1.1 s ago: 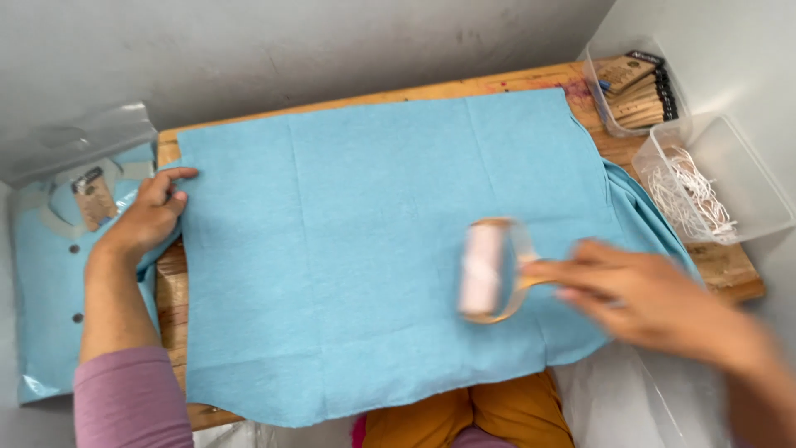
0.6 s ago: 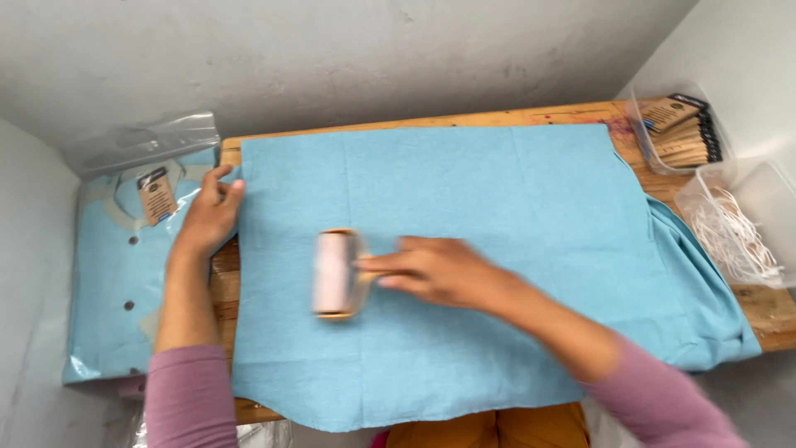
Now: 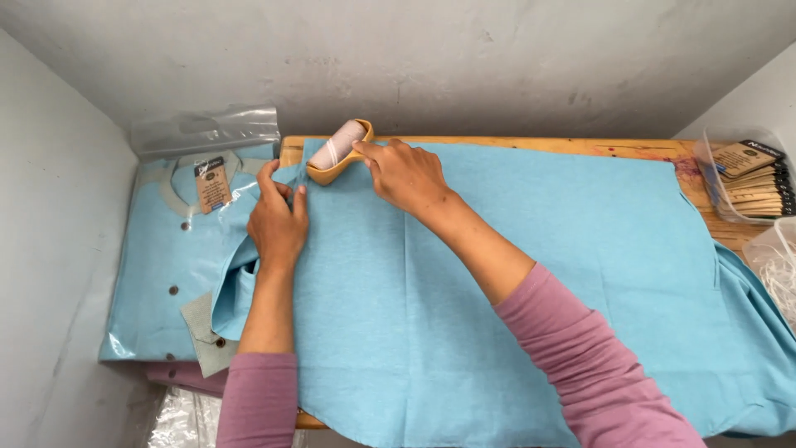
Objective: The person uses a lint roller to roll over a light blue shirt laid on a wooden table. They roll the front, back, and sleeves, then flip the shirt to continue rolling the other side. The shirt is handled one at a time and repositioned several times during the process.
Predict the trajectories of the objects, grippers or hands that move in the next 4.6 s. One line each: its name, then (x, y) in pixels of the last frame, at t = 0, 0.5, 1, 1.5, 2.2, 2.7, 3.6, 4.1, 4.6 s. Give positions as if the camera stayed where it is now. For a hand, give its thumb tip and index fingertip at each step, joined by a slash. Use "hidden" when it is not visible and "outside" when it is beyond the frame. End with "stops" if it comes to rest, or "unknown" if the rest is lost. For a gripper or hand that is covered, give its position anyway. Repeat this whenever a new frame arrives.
lint roller with yellow handle: (348, 154) (617, 211) (505, 166) (608, 188) (702, 297) (694, 246) (485, 210) (504, 226) outside
left hand: (300, 190)/(275, 164) (303, 195)/(313, 175) (301, 197)/(310, 179) (302, 197)/(309, 180) (300, 196)/(310, 177) (300, 197)/(309, 178) (300, 193)/(306, 175) (301, 197)/(308, 176) (319, 177)/(312, 137)
right hand: (372, 161)/(355, 149) (665, 210)/(637, 200) (538, 175)/(512, 164) (639, 209)/(616, 189) (728, 339)/(720, 300) (727, 276)/(707, 243) (516, 230)/(493, 208) (524, 256)/(506, 231) outside

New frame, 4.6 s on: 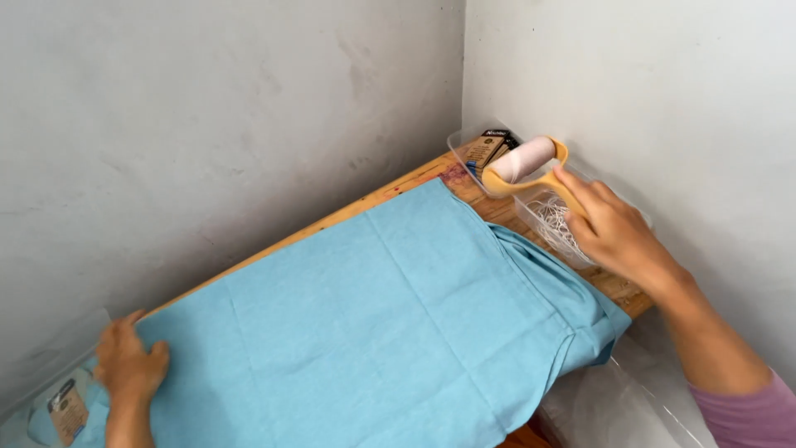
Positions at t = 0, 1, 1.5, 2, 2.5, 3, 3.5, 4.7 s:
light blue shirt with grey trim: (361, 336) (361, 336) (389, 350) (352, 381) (297, 328) (193, 397) (193, 397) (269, 333)

